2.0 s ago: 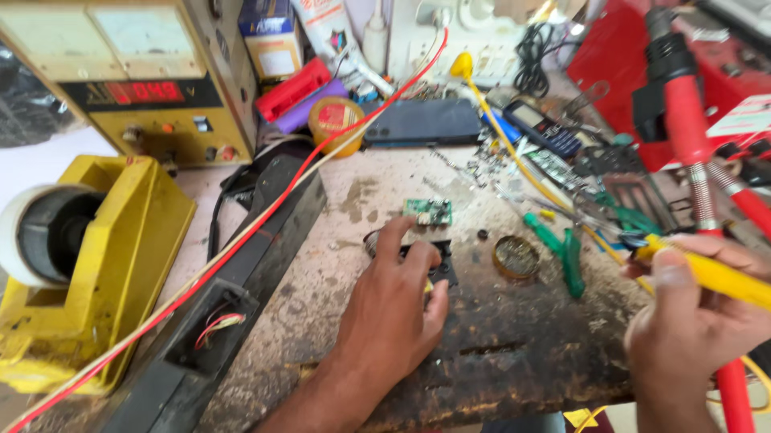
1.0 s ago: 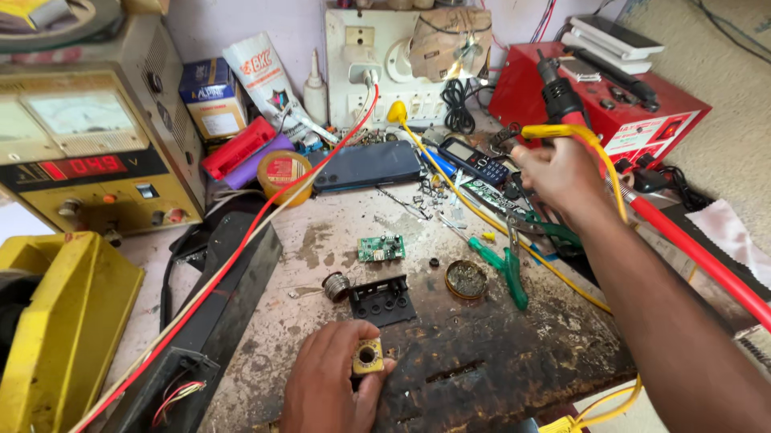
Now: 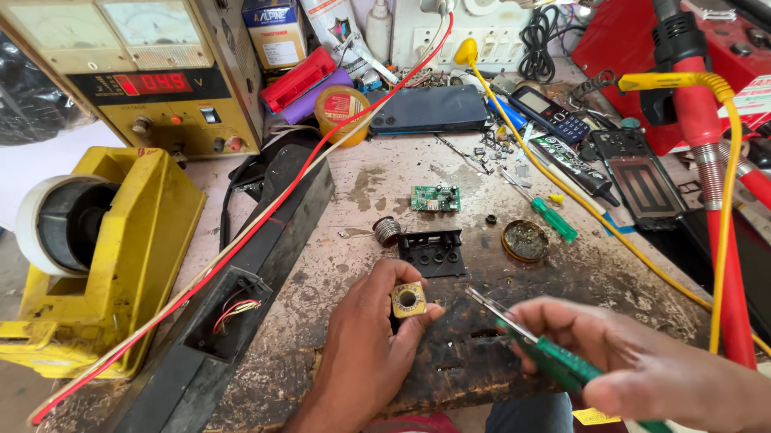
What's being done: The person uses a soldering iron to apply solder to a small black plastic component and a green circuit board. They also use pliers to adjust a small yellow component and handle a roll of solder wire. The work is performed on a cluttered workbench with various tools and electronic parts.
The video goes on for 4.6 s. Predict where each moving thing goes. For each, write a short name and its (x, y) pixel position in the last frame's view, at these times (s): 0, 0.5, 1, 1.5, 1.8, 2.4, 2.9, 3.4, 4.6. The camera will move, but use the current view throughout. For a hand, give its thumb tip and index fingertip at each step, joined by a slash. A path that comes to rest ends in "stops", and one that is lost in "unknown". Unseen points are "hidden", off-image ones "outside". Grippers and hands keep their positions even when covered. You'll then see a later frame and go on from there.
green-handled pliers: (548, 351) (553, 289) (563, 269) (580, 278) (581, 277) (639, 159) (650, 144) stops
small yellow square component: (408, 300) (456, 276) (476, 266) (492, 272) (496, 267) (502, 116) (490, 126) stops
black plastic button panel: (432, 254) (432, 254) (432, 254) (432, 254) (432, 254) (432, 254) (432, 254) (587, 182) (569, 165)
left hand: (435, 311)/(410, 282) (504, 274)/(485, 255) (524, 256)/(508, 239) (541, 267)/(528, 248) (547, 256)/(534, 240) (539, 114)/(547, 93) (557, 135)/(569, 94) (579, 193)/(557, 197) (556, 191)/(556, 139)
right hand: (590, 367)/(525, 320) (584, 251)/(541, 294) (594, 226)/(557, 273) (617, 243)/(575, 278) (615, 261)/(577, 276) (644, 176)/(683, 127) (648, 199)/(644, 176) (588, 204)/(584, 180) (569, 190)/(567, 175)

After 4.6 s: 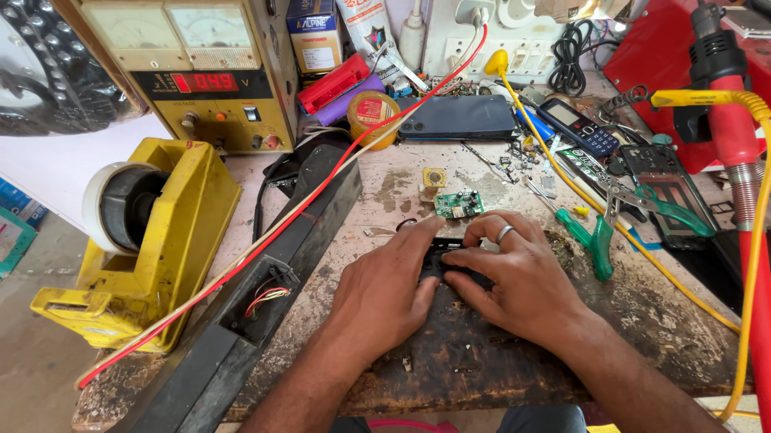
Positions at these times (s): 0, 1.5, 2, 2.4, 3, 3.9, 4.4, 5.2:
black plastic button panel: (441, 257) (422, 222) (420, 214) (435, 210) (425, 218) (431, 203) (435, 203) (445, 219)
left hand: (433, 284)/(435, 220) (393, 259)/(407, 222) (411, 242)/(409, 205) (408, 244)/(422, 209) (418, 240)/(419, 202) (426, 221)/(421, 183) (429, 221)/(425, 183) (460, 222)/(459, 195)
right hand: (455, 280)/(453, 262) (447, 246)/(443, 250) (451, 250)/(445, 248) (453, 245)/(448, 245) (457, 257)/(457, 267) (481, 252)/(480, 254) (508, 223)/(487, 221) (502, 218)/(484, 209)

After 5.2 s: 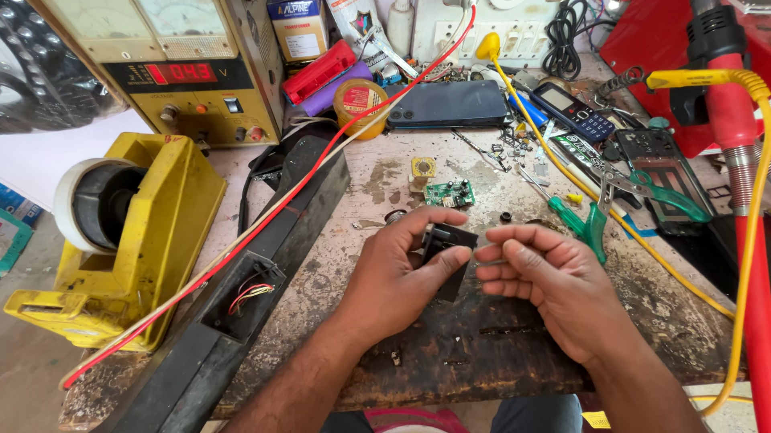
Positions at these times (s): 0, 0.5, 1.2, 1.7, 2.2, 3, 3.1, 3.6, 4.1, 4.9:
yellow soldering iron: (675, 78) (675, 78) (675, 78) (675, 78) (675, 78) (637, 61) (636, 62) (630, 52) (630, 148) (590, 190)
black plastic button panel: (447, 257) (442, 252) (428, 294) (438, 280) (447, 266) hidden hidden hidden hidden hidden
left hand: (464, 257)/(462, 224) (457, 250)/(454, 219) (453, 279)/(445, 270) (449, 254)/(438, 254) (476, 242)/(468, 249) (429, 232)/(426, 230) (427, 232)/(425, 230) (409, 227)/(409, 226) (417, 218)/(415, 219) (403, 216)/(408, 213)
right hand: (510, 248)/(489, 235) (476, 264)/(470, 248) (472, 274)/(472, 280) (569, 223)/(563, 210) (509, 254)/(498, 232) (636, 65)/(663, 63) (635, 66)/(665, 62) (633, 54)/(641, 46) (685, 182)/(652, 179) (646, 205)/(626, 211)

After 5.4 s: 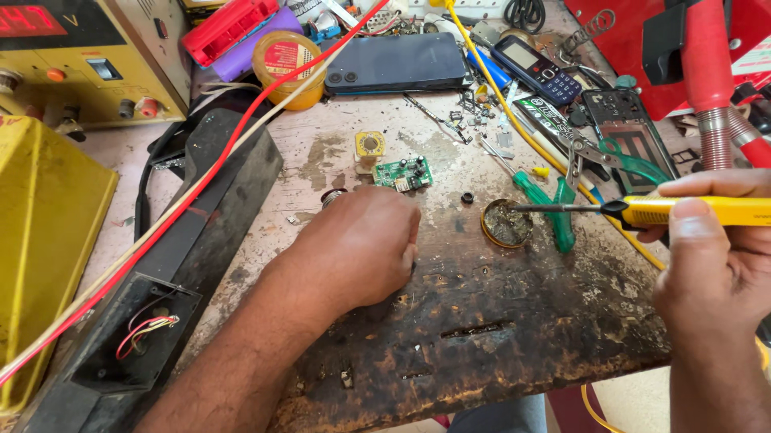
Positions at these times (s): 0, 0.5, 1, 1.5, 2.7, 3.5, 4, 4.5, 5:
yellow soldering iron: (663, 212) (639, 199) (611, 234) (536, 240) (497, 241) (499, 229) (501, 227) (486, 227) (477, 233)
left hand: (400, 249)/(394, 251) (401, 245)/(390, 247) (386, 244)/(387, 244) (365, 256)/(367, 244) (353, 259)/(356, 248) (357, 248)/(355, 238) stops
right hand: (688, 207)/(680, 205) (669, 195)/(662, 187) (669, 235)/(638, 233) (581, 244)/(575, 233) (540, 229)/(536, 218) (542, 214)/(541, 211) (540, 208)/(547, 205) (521, 213)/(521, 207) (512, 228)/(511, 209)

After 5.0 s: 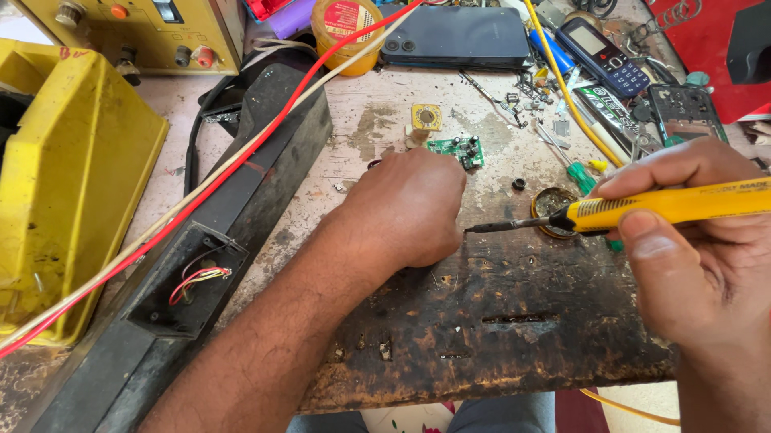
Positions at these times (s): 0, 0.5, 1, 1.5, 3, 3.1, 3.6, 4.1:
yellow soldering iron: (618, 212) (628, 217) (625, 216) (646, 198) (643, 199) (642, 198) (639, 197) (651, 199)
black plastic button panel: hidden hidden hidden (409, 262) (416, 248) (416, 247) (411, 248) (419, 246)
right hand: (633, 213)/(625, 195) (643, 217)/(635, 200) (635, 216)/(623, 195) (634, 206)/(618, 194) (654, 195)/(634, 181) (651, 195)/(632, 182) (640, 198)/(627, 180) (662, 194)/(652, 176)

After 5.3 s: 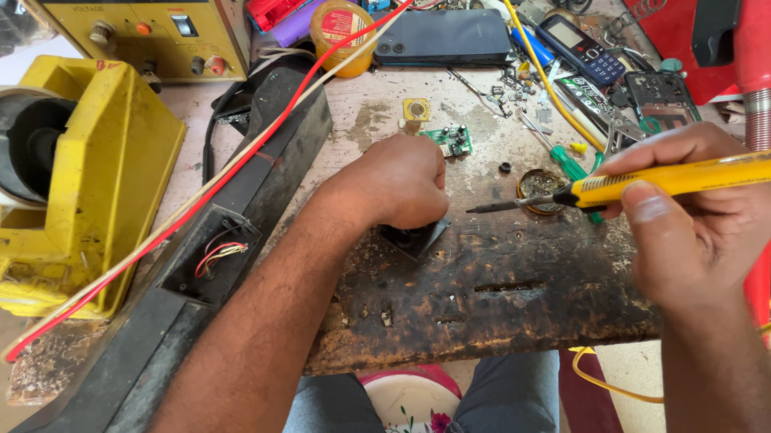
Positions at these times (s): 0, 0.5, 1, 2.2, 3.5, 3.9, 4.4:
yellow soldering iron: (617, 189) (717, 130) (584, 196) (585, 170) (623, 178) (620, 169) (611, 161)
black plastic button panel: (414, 236) (444, 218) (457, 214) (449, 215) (462, 210) (461, 213) (460, 218)
left hand: (424, 201)/(424, 206) (480, 203)/(468, 189) (494, 227)/(496, 177) (471, 215)/(457, 174) (495, 209)/(484, 185) (500, 229)/(485, 211) (503, 223)/(485, 211)
right hand: (639, 180)/(629, 168) (725, 163)/(716, 138) (511, 228)/(564, 180) (514, 201)/(562, 143) (528, 211)/(605, 158) (533, 199)/(600, 145) (527, 195)/(591, 137)

